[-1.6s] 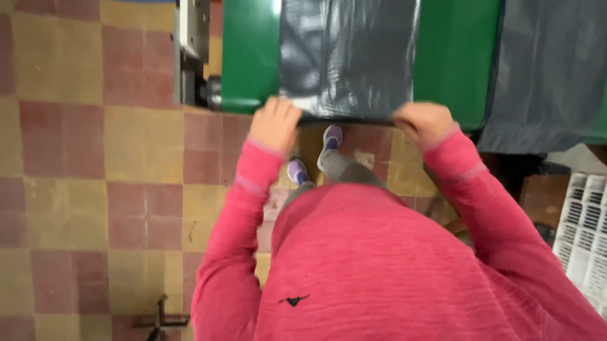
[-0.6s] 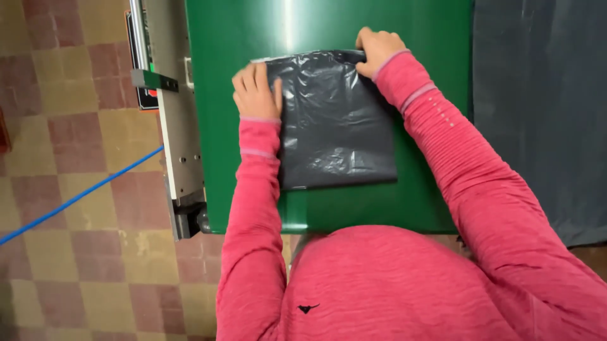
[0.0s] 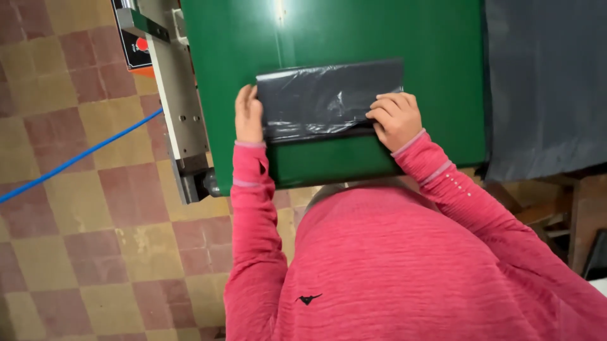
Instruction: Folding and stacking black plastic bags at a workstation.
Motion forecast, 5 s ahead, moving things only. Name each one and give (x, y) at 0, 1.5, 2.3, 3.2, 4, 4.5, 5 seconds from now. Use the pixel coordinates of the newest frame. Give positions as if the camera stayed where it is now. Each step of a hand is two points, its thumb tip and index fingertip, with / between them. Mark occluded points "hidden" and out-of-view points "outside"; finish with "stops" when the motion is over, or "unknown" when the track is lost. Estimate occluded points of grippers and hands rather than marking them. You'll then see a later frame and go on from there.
black plastic bag: (330, 99) (367, 99) stops
black plastic bag: (548, 81) (548, 81) (520, 25) (494, 53) (529, 66) (529, 68) (477, 67)
left hand: (248, 102)/(254, 86) (486, 158)/(508, 145) outside (448, 2)/(475, 13) (552, 92)/(532, 95) (557, 40)/(538, 35) (474, 92)/(459, 90)
right hand: (376, 119)/(371, 116) (474, 187)/(465, 176) outside outside (529, 118)/(535, 100) (579, 88)/(572, 73) (494, 93)/(508, 72)

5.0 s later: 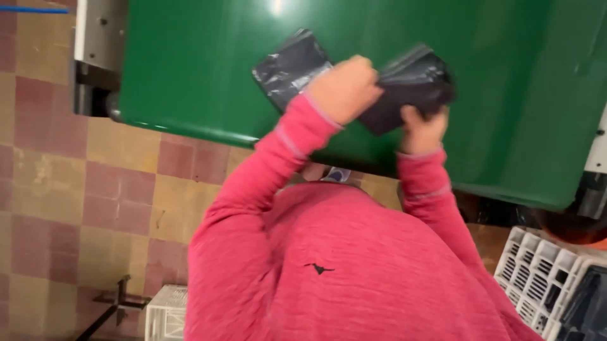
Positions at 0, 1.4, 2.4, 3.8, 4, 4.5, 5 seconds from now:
black plastic bag: (406, 90) (476, 233) hidden hidden hidden hidden hidden
black plastic bag: hidden hidden outside (237, 51) (236, 46) (241, 39) (275, 29)
left hand: (377, 89)/(365, 84) (457, 263)/(478, 260) (342, 193)/(341, 186) (211, 116)/(215, 109) (213, 119)/(214, 115) (180, 136)/(187, 123) outside
right hand: (404, 110)/(421, 95) (491, 266)/(497, 268) (603, 257)/outside (305, 131)/(311, 129) (306, 123)/(319, 116) (308, 146)/(306, 138) (349, 7)/outside

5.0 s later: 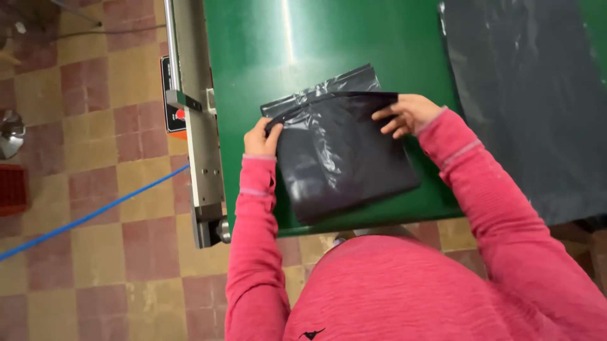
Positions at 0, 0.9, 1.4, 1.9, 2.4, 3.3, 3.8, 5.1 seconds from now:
black plastic bag: (340, 147) (335, 147) (334, 164) (367, 159) (381, 159) (362, 153) stops
black plastic bag: (526, 104) (526, 104) (526, 104) (526, 104) (526, 104) (502, 96) (463, 88) (480, 98)
left hand: (279, 127)/(275, 124) (271, 137)/(305, 130) (308, 209)/(290, 187) (337, 149)/(340, 161) (383, 155)/(366, 142) (514, 61)/(522, 62) (440, 36)/(428, 34) (485, 114)/(476, 86)
right hand: (393, 108)/(382, 102) (351, 109)/(347, 100) (375, 184)/(369, 172) (360, 195)/(353, 183) (420, 219)/(408, 210) outside (542, 16)/outside (571, 116)/(569, 100)

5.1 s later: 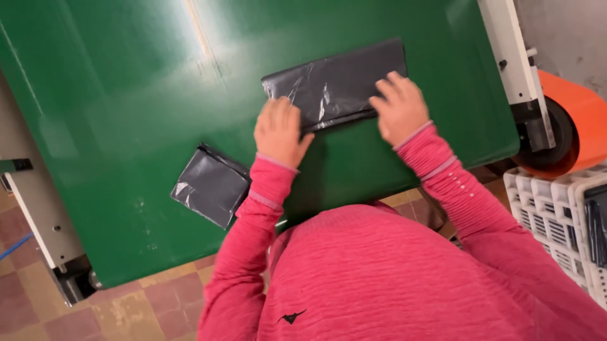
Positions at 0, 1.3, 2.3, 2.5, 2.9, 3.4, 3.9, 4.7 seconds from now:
black plastic bag: (334, 85) (274, 160) (303, 247) (416, 246) outside hidden hidden hidden
black plastic bag: hidden hidden hidden hidden hidden (165, 193) (168, 217) (158, 188)
left hand: (302, 123)/(281, 99) (253, 159)/(238, 150) (294, 276)/(288, 273) (340, 277)/(333, 269) (338, 251)/(332, 241) (285, 245)/(277, 241) (199, 275)/(182, 272) (199, 245)/(193, 240)
right hand: (380, 112)/(371, 99) (295, 164)/(298, 133) (321, 255)/(324, 232) (452, 264)/(464, 248) outside (605, 122)/outside (279, 275)/(265, 264) (230, 231)/(211, 226)

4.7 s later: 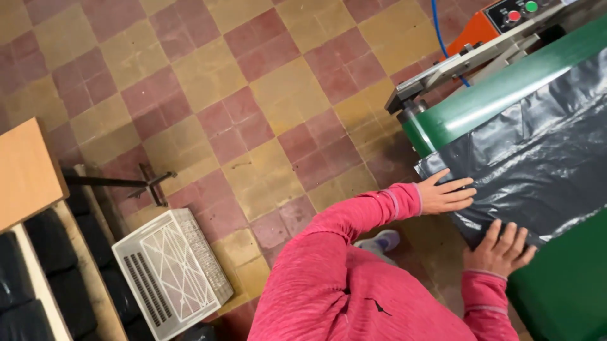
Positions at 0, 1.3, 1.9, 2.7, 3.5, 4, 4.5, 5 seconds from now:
black plastic bag: (526, 161) (508, 174) (486, 197) (476, 231) (489, 235) stops
black plastic bag: outside outside outside outside outside outside (562, 331) outside
left hand: (451, 202)/(465, 199) (521, 108)/(530, 87) (446, 118)/(455, 127) (470, 196)/(461, 195) outside outside outside (590, 303)/(575, 295)
right hand: (472, 234)/(497, 223) (561, 178)/(582, 172) (488, 244)/(498, 233) (457, 252)/(463, 247) outside outside outside outside

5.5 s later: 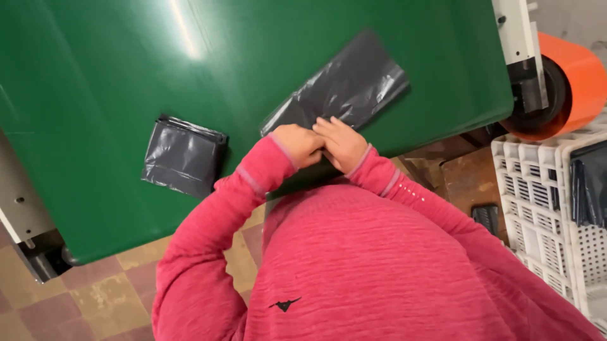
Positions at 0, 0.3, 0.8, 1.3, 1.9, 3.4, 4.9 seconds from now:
black plastic bag: (341, 93) (358, 87) (356, 99) (147, 170) (280, 231) hidden hidden
black plastic bag: hidden hidden hidden hidden hidden (328, 101) (308, 65)
left hand: (318, 144)/(314, 139) (325, 60)/(326, 93) (348, 79)/(338, 74) (162, 135)/(149, 132) (308, 187)/(304, 172) (319, 185)/(308, 163) (260, 118)/(249, 115)
right hand: (326, 150)/(315, 133) (375, 119)/(372, 105) (381, 106)/(386, 94) (222, 143)/(224, 109) (312, 199)/(329, 165) (442, 209)/(464, 205) outside

